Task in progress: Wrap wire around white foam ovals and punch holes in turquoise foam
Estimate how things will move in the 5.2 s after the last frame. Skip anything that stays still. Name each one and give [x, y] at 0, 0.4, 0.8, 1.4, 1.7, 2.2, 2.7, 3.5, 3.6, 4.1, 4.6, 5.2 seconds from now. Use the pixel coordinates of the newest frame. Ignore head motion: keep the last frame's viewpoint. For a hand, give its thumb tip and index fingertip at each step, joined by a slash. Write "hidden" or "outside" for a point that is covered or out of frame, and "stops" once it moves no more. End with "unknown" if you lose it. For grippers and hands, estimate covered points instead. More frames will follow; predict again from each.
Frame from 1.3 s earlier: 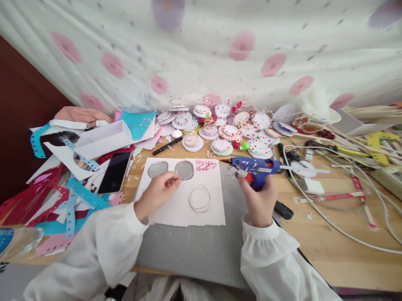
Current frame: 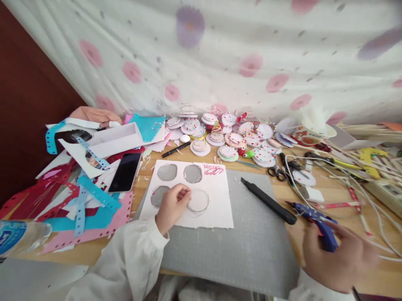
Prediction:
white foam oval with wire coil: [198, 200] [207, 178] [208, 187] [200, 177] [202, 178] stops
left hand: [192, 192]/[191, 193] [198, 172]/[196, 174] [199, 180]/[208, 182] [198, 182]/[199, 166] [204, 189]/[200, 166] [205, 195]/[205, 172] [204, 196]/[203, 173] [206, 199]/[202, 172] [206, 199]/[202, 172] [206, 197]/[201, 172] [205, 196]/[201, 173] [204, 192]/[205, 173]
right hand: [300, 219]/[315, 221] [209, 185]/[205, 178] [209, 190]/[206, 191] [221, 185]/[222, 187] [213, 198]/[211, 188] [214, 196]/[206, 187] [218, 196]/[208, 190] [218, 197]/[206, 190] [217, 197]/[205, 190] stops

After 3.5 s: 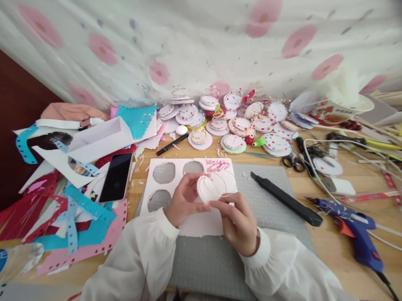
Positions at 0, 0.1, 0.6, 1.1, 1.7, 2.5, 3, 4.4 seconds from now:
white foam oval with wire coil: [207, 189] [207, 189] [207, 188] [207, 187] [208, 186] [204, 181] [206, 182] [207, 183]
left hand: [211, 211]/[203, 176] [211, 212]/[203, 176] [211, 210]/[203, 176] [209, 208]/[203, 176] [208, 203]/[207, 176] [199, 182]/[205, 177] [199, 183]/[206, 177] [202, 184]/[209, 179]
right hand: [225, 206]/[210, 202] [225, 207]/[209, 203] [223, 206]/[208, 201] [224, 207]/[207, 201] [222, 205]/[206, 200] [223, 202]/[212, 198] [217, 193]/[218, 191] [217, 200]/[208, 195]

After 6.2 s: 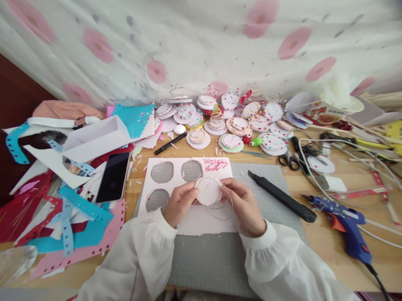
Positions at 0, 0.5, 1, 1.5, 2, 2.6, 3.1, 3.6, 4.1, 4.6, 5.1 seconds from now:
white foam oval with wire coil: [208, 191] [209, 194] [209, 194] [209, 194] [207, 198] [207, 196] [213, 194] [204, 177] [207, 189] stops
left hand: [200, 189]/[209, 185] [200, 192]/[211, 187] [200, 194]/[210, 183] [201, 194]/[211, 186] [198, 194]/[207, 194] [198, 191]/[205, 196] [203, 190]/[210, 195] [196, 180]/[202, 178] [205, 203]/[208, 174] [205, 205]/[203, 177] [205, 207]/[204, 179]
right hand: [220, 187]/[217, 187] [220, 192]/[217, 190] [220, 192]/[218, 191] [220, 192]/[219, 193] [219, 192]/[217, 193] [219, 192]/[217, 193] [227, 185]/[222, 181] [210, 195]/[211, 202] [219, 194]/[225, 213] [218, 199]/[212, 200] [218, 201]/[206, 207]

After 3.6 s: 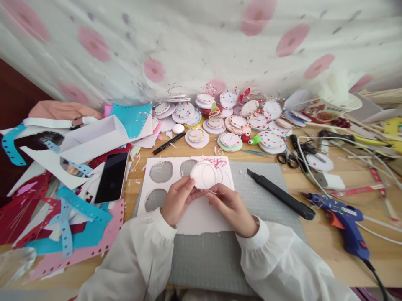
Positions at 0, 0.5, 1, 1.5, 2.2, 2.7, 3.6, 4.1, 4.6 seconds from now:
white foam oval with wire coil: [203, 176] [206, 188] [203, 189] [203, 190] [203, 191] [202, 190] [203, 189] [205, 190] [205, 191]
left hand: [195, 180]/[201, 177] [204, 202]/[207, 173] [204, 204]/[202, 176] [204, 206]/[203, 178] [204, 207]/[201, 178] [206, 209]/[197, 177] [210, 206]/[198, 178] [201, 197]/[196, 186] [200, 195]/[195, 190]
right hand: [209, 194]/[210, 200] [218, 193]/[224, 211] [217, 198]/[211, 199] [217, 200]/[205, 206] [220, 192]/[212, 201] [217, 193]/[210, 202] [215, 203]/[207, 195] [217, 194]/[213, 191] [217, 195]/[213, 193]

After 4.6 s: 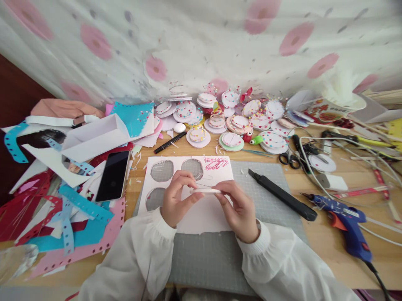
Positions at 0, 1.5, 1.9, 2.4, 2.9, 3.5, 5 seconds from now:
white foam oval with wire coil: [207, 191] [206, 193] [206, 194] [207, 196] [207, 195] [210, 187] [204, 180]
left hand: [202, 194]/[197, 189] [204, 198]/[195, 192] [203, 198]/[196, 193] [205, 203]/[196, 193] [204, 203]/[195, 192] [203, 203]/[196, 176] [196, 180]/[202, 191]
right hand: [218, 195]/[214, 192] [220, 195]/[215, 193] [221, 197]/[215, 194] [219, 202]/[218, 200] [219, 202]/[219, 202] [222, 199]/[222, 201] [213, 192]/[218, 199]

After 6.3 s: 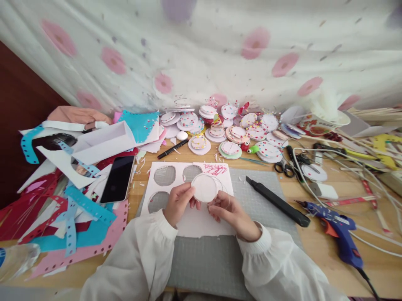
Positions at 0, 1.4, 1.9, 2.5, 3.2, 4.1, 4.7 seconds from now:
white foam oval with wire coil: [204, 187] [207, 196] [204, 198] [200, 211] [205, 209] stops
left hand: [196, 188]/[198, 201] [198, 190]/[200, 198] [196, 191]/[194, 202] [196, 198]/[192, 206] [201, 197]/[195, 206] stops
right hand: [209, 207]/[210, 206] [216, 195]/[211, 196] [313, 220]/[312, 213] [216, 189]/[211, 195] [213, 199]/[211, 202] [216, 198]/[213, 203] [214, 201]/[209, 201]

